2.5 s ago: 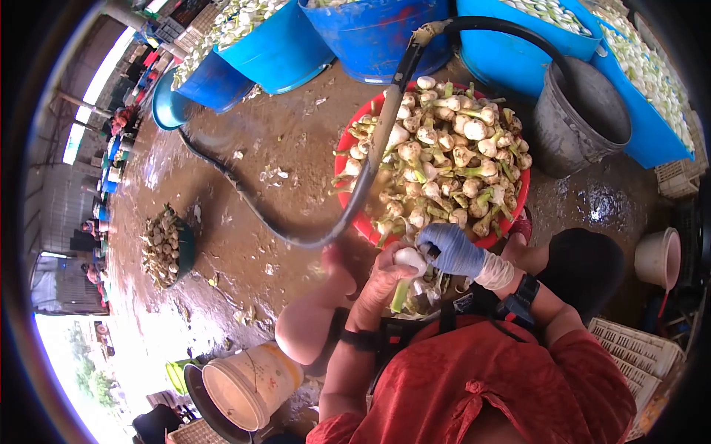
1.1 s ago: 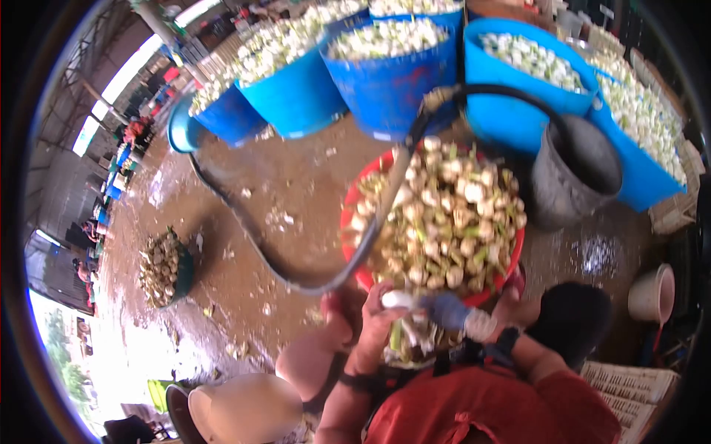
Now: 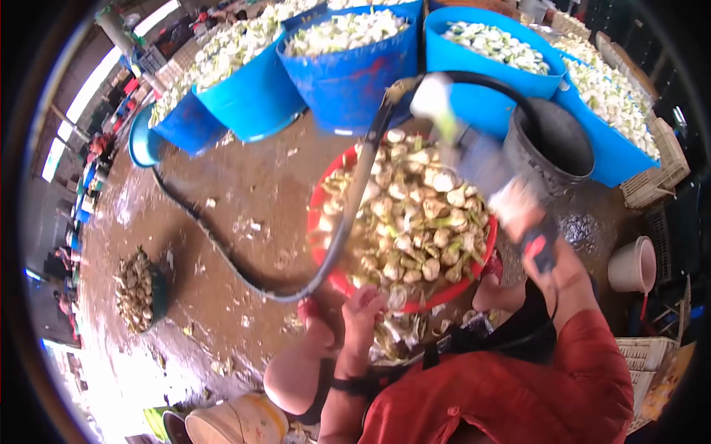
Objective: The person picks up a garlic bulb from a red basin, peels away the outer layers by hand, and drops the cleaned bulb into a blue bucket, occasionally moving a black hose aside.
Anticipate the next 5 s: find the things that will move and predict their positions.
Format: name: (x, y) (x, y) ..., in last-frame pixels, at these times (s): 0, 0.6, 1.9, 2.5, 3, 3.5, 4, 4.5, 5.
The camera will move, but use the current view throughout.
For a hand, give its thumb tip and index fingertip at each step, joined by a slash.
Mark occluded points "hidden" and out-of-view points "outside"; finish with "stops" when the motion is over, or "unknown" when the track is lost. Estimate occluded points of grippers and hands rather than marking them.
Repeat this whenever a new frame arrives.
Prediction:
garlic bulb with thick green stem: hidden (388, 230) (371, 290) (375, 294) (349, 296) (365, 297) (371, 299) (375, 296) (379, 299)
small dark peeling knife: hidden hidden (389, 277) (392, 291) (389, 294) (387, 298) (391, 297) (393, 300) (392, 289)
left hand: (381, 296)/(380, 290) (380, 289)/(378, 285) (377, 299)/(365, 280) (383, 302)/(370, 285) (353, 297)/(344, 282) (356, 292)/(360, 284) (382, 305)/(373, 292) (379, 303)/(369, 283) (387, 304)/(375, 291)
right hand: (451, 141)/(439, 150) (388, 228)/(397, 224) (384, 277)/(385, 274) (390, 288)/(395, 285) (401, 318)/(405, 315) (380, 305)/(379, 294) (384, 296)/(385, 295) (388, 305)/(385, 301) (386, 292)/(388, 289)

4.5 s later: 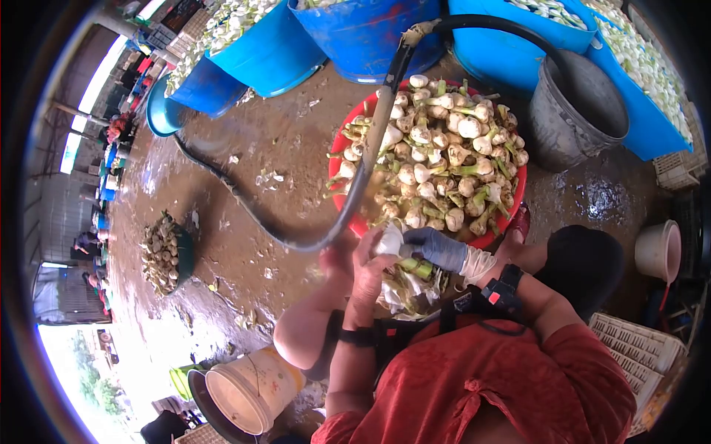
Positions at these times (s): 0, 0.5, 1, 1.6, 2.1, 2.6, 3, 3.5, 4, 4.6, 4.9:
garlic bulb with thick green stem: (390, 244) (395, 248) (396, 257) (386, 268) (383, 252) outside hidden hidden hidden hidden hidden
garlic bulb with thin green stem: hidden hidden hidden hidden hidden hidden (420, 175) (386, 216) (392, 230) (390, 232) (396, 234)
small dark peeling knife: (410, 250) (411, 238) (413, 232) (453, 184) hidden hidden hidden hidden (407, 226) (407, 232) (415, 220)
left hand: (393, 252)/(386, 230) (404, 253)/(391, 238) (395, 246)/(397, 238) (376, 261)/(397, 235) (374, 240)/(379, 235) (363, 235)/(375, 233) (372, 230)/(383, 230) (383, 227)/(380, 214) (394, 236)/(380, 222) (394, 239)/(388, 224) (396, 240)/(395, 227)
right hand: (404, 255)/(402, 250) (405, 241)/(407, 238) (404, 238)/(412, 237) (441, 189)/(446, 191) (397, 269)/(395, 274) (475, 53)/(466, 53) (416, 183)/(421, 165) (395, 224)/(385, 202) (398, 229)/(390, 213) (403, 227)/(399, 219) (411, 222)/(411, 218)

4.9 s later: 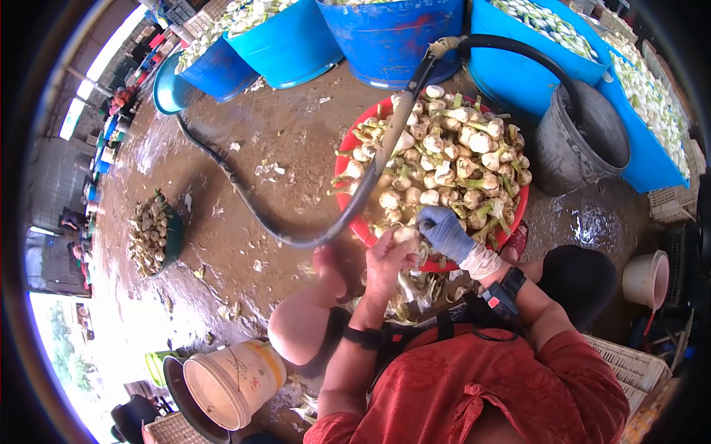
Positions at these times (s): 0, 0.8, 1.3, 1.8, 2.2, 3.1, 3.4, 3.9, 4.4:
right hand: (420, 226)/(420, 223) (418, 228)/(421, 223) (426, 217)/(430, 213) (415, 230)/(414, 223) (412, 227)/(412, 243) (417, 233)/(422, 231) (413, 240)/(411, 232) (426, 216)/(434, 216) (417, 232)/(425, 227)

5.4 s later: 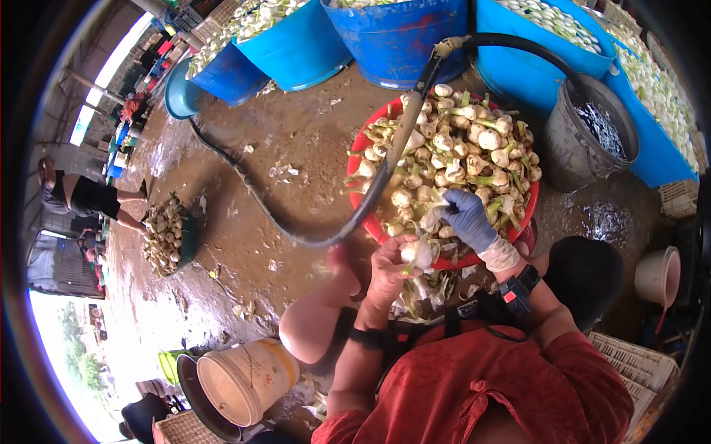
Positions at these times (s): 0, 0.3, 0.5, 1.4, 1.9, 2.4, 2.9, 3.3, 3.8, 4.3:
garlic bulb with thin green stem: (414, 252) (408, 244) (409, 245) (401, 238) (407, 241) (395, 249) (393, 259) (398, 263) (406, 235) hidden
small dark peeling knife: (447, 209) (432, 234) (429, 241) (432, 234) (438, 222) (431, 231) (431, 237) (439, 222) hidden hidden
left hand: (421, 265)/(412, 240) (416, 259)/(406, 231) (419, 259)/(408, 232) (411, 250)/(394, 227) (413, 253)/(398, 226) (376, 251)/(398, 229) (393, 249)/(402, 245) (386, 251)/(409, 246) (426, 266)/(426, 261) (416, 235)/(421, 238)
right hand: (435, 214)/(439, 205) (422, 241)/(421, 224) (420, 243)/(421, 230) (417, 241)/(420, 230) (435, 218)/(429, 215) (419, 241)/(409, 220) (420, 243)/(420, 235) (429, 225)/(426, 216) (422, 252)/(408, 243) (496, 203)/(492, 207)

